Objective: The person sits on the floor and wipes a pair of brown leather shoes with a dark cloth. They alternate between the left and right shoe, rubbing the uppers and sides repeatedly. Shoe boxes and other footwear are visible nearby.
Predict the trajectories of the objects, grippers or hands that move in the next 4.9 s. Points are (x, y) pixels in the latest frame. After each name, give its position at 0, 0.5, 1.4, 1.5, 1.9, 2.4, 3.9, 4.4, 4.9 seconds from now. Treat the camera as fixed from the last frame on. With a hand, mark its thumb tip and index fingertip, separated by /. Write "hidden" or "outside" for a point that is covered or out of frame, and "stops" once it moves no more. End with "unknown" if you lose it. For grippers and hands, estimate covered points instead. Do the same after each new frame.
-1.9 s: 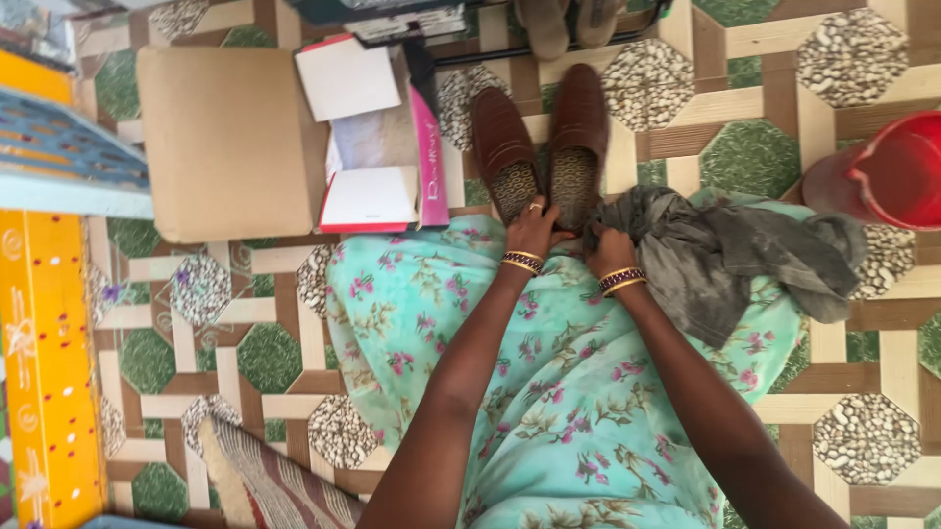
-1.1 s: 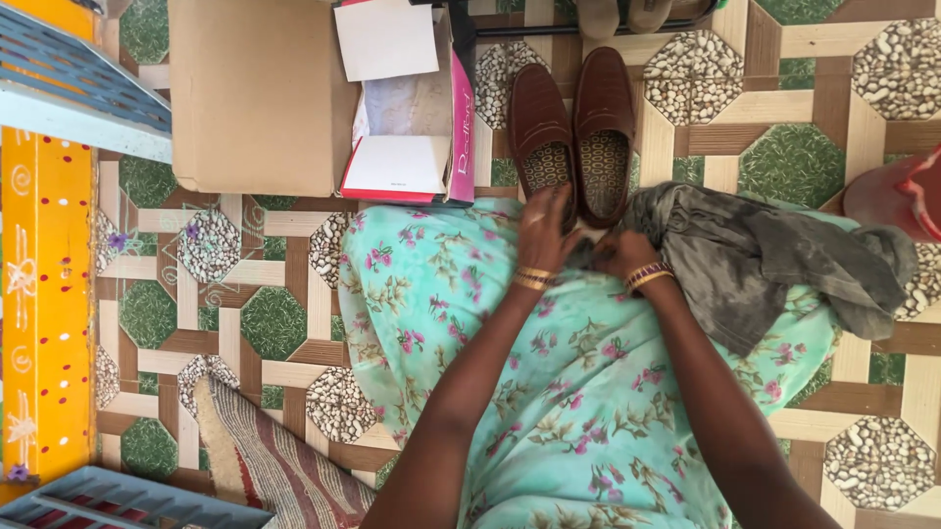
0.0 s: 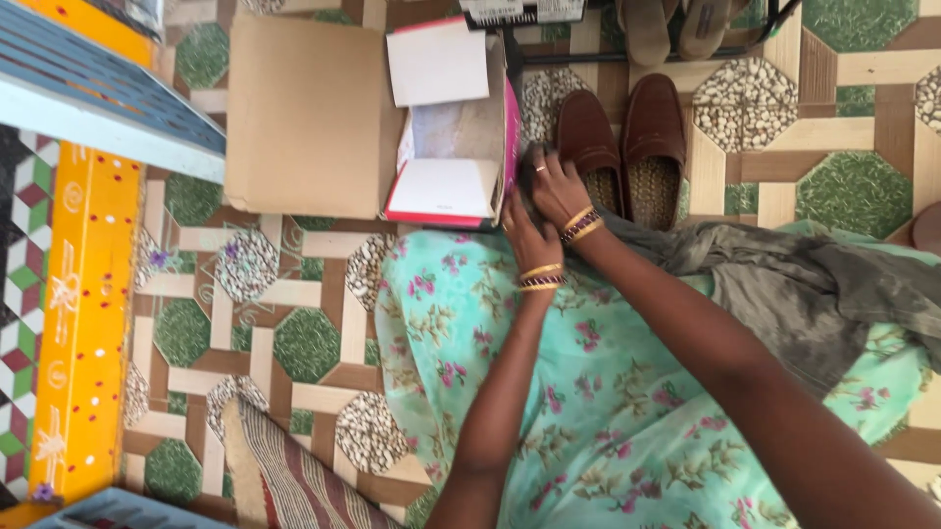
brown leather loafer: (588, 144) (588, 144) (588, 144) (588, 144) (592, 178) (585, 155) (601, 120) (594, 149) (594, 149)
brown leather loafer: (653, 151) (653, 151) (653, 151) (653, 151) (653, 151) (653, 151) (653, 151) (679, 146) (674, 152)
dark grey cloth: (779, 294) (773, 288) (833, 285) (798, 268) (776, 199) (771, 199) (803, 203) stops
left hand: (542, 226)/(515, 187) (594, 257)/(537, 227) (580, 259)/(543, 213) (568, 231)/(533, 194) (576, 170)/(550, 128) (562, 180)/(542, 127) (657, 172)/(631, 146) (687, 229)/(678, 204) (684, 228)/(675, 211)
right hand: (540, 190)/(541, 170) (551, 208)/(556, 202) (716, 255)/(694, 243) (895, 196)/(878, 167) (563, 145)/(554, 134) (593, 95)/(572, 89) (709, 152)/(701, 140) (760, 109)/(754, 91) (718, 158)/(706, 110)

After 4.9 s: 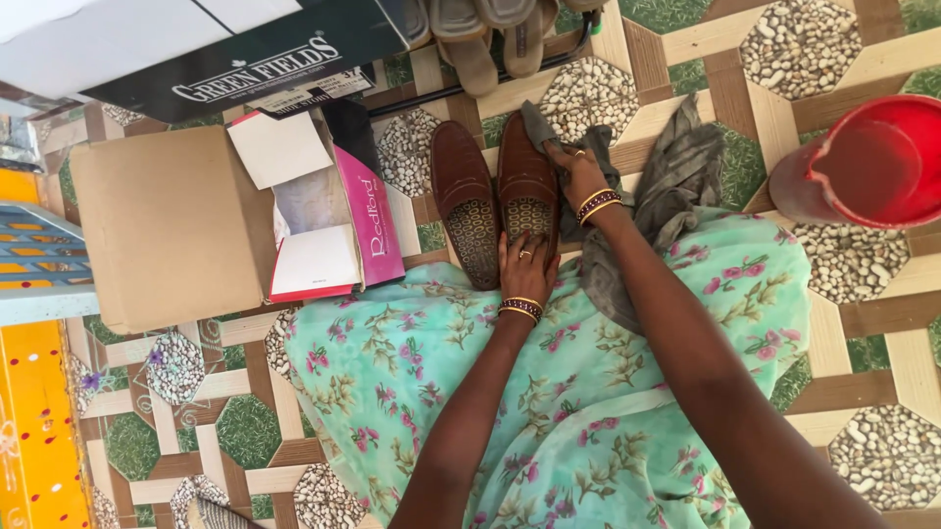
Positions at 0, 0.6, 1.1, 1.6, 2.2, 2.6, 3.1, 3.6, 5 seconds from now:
brown leather loafer: (528, 188) (523, 191) (516, 192) (506, 198) (479, 243) stops
dark grey cloth: (654, 206) (653, 213) (646, 222) (634, 228) (608, 209) (619, 217) (596, 222) (606, 228) (612, 227)
pink and black Redford shoe box: (313, 201) (313, 201) (313, 201) (313, 201) (313, 201) (313, 201) (313, 201) (304, 197) (255, 211)
left hand: (556, 256)/(544, 242) (551, 255)/(544, 241) (557, 256)/(535, 237) (548, 253)/(535, 225) (489, 267)/(436, 244) (487, 273)/(449, 245) (375, 283)/(330, 300) (219, 303)/(194, 306) (239, 319)/(244, 309)
right hand: (574, 180)/(546, 142) (570, 219)/(557, 185) (565, 254)/(549, 221) (547, 312)/(546, 290) (516, 131)/(528, 109) (504, 190)/(510, 175) (608, 168)/(616, 160) (622, 164)/(623, 157) (623, 166)/(627, 154)

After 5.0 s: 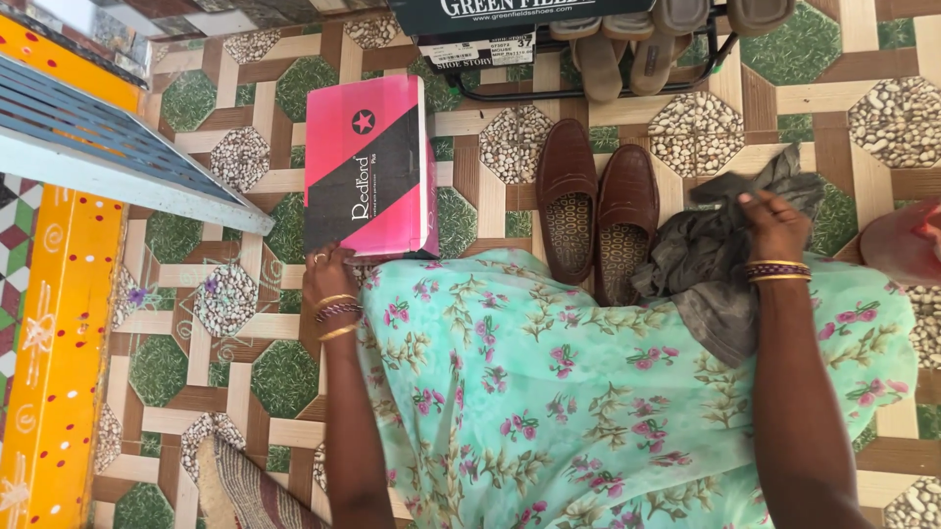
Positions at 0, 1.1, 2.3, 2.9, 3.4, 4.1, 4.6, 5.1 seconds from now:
brown leather loafer: (566, 198) (567, 215) (567, 182) (557, 283) (590, 228) (584, 214) (586, 224) (583, 235)
dark grey cloth: (718, 257) (713, 234) (747, 253) (708, 263) (705, 260) (708, 255) (712, 248) (699, 252)
left hand: (340, 258)/(347, 250) (587, 282)/(544, 231) (543, 176)/(560, 174) (578, 278)/(593, 258) (555, 281)/(574, 264) (558, 273)/(574, 256) (570, 265)/(572, 256) (552, 264)/(566, 256)
right hand: (746, 200)/(750, 191) (562, 182)/(562, 189) (764, 252)/(740, 246) (574, 261)/(572, 222) (569, 292)/(566, 282) (573, 269)/(562, 246) (596, 273)/(604, 254) (753, 217)/(757, 216)

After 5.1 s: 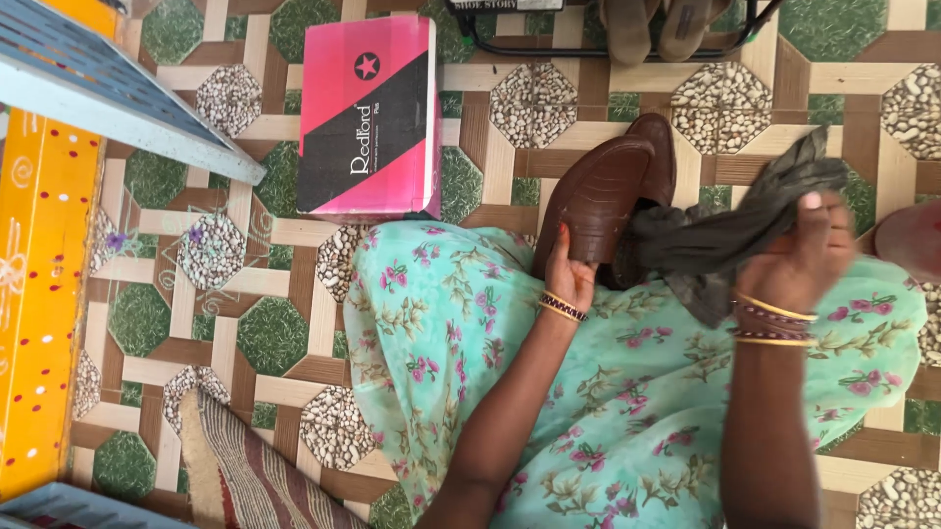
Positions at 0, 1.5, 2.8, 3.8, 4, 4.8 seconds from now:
brown leather loafer: (593, 203) (597, 195) (583, 205) (569, 202) (568, 205) (586, 189)
dark grey cloth: (728, 232) (740, 225) (742, 231) (746, 222) (741, 222) (730, 220)
left hand: (563, 232)/(576, 225) (581, 228)/(584, 216) (538, 231)/(552, 226) (533, 235)/(543, 228) (533, 237)/(545, 231) (567, 237)/(577, 227)
right hand: (792, 199)/(796, 198) (614, 222)/(593, 201) (614, 241)/(607, 223) (621, 231)/(612, 209) (619, 231)/(613, 210) (579, 233)/(570, 209)

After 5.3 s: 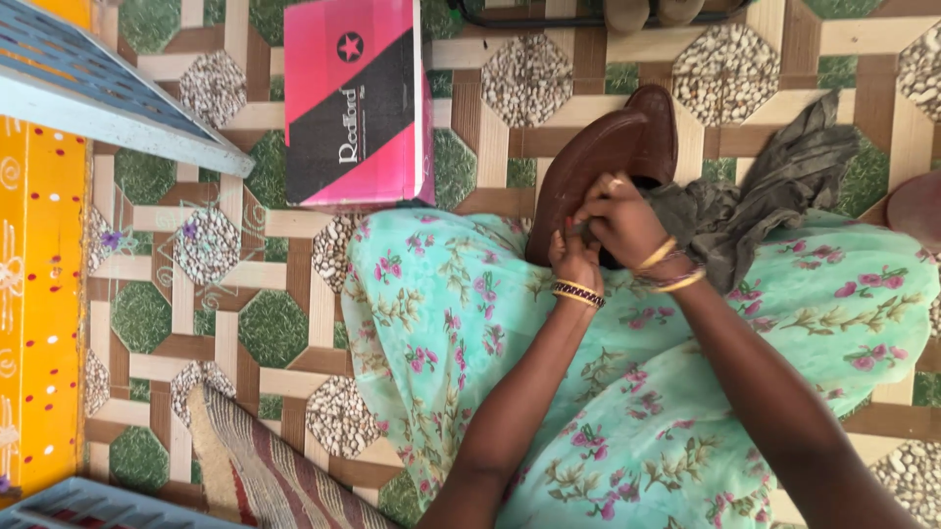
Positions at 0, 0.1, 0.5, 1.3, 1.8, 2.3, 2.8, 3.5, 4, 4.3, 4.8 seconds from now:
brown leather loafer: (581, 173) (577, 183) (583, 207) (538, 168) stops
brown leather loafer: (654, 140) (654, 140) (654, 140) (654, 140) (672, 126) (716, 184) (712, 194) (693, 174) (689, 186) (669, 231) (637, 239)
dark grey cloth: (750, 203) (761, 195) (771, 204) (775, 196) (786, 174) (802, 182) (801, 187) (792, 191) (805, 191) (799, 210) (796, 229)
left hand: (569, 219)/(576, 209) (570, 223)/(576, 213) (561, 218)/(567, 213) (561, 211)/(559, 199) (625, 157)/(645, 163) (627, 208)/(631, 189) (636, 223)/(638, 201) (636, 224)/(636, 206) (624, 225)/(632, 211) (605, 233)/(610, 212) (599, 238)/(607, 219)
right hand: (594, 216)/(582, 204) (607, 202)/(594, 175) (582, 170)/(574, 136) (645, 182)/(646, 148) (640, 180)/(656, 175) (726, 190)/(729, 176) (683, 243)/(668, 216) (639, 230)/(634, 196) (659, 235)/(651, 197) (702, 240)/(702, 203) (634, 222)/(626, 183)

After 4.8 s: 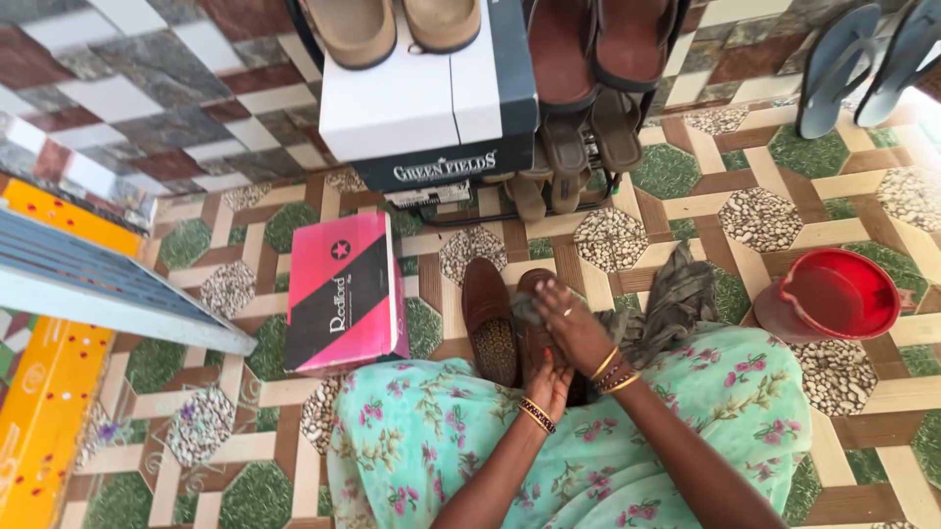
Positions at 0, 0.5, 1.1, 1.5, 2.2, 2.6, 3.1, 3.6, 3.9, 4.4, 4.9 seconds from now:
brown leather loafer: (488, 320) (488, 320) (488, 320) (488, 320) (488, 320) (488, 320) (488, 320) (488, 320) (486, 303) (501, 320) (484, 340)
brown leather loafer: (541, 326) (537, 312) (565, 278) (545, 276) (539, 294) (531, 279) (549, 278) (548, 292) stops
dark grey cloth: (662, 309) (656, 294) (667, 293) (665, 289) (655, 290) (657, 294) (654, 289) (647, 299) (652, 297) (636, 280) (617, 298)
left hand: (544, 351)/(550, 337) (522, 334)/(544, 326) (520, 325)/(542, 300) (502, 316)/(528, 317) (520, 311)/(537, 303) (511, 293)/(528, 287) (542, 287)/(560, 290) (555, 285)/(553, 281) (526, 354)/(503, 332) (498, 337)/(503, 329) (458, 362)/(480, 351)
right hand: (554, 325)/(538, 297) (574, 358)/(552, 337) (536, 328)/(520, 305) (585, 331)/(563, 315) (564, 316)/(542, 289) (608, 382)/(581, 365) (586, 327)/(589, 306) (610, 368)/(614, 350) (699, 324)/(712, 324) (594, 312)/(596, 289) (475, 328)/(463, 313)

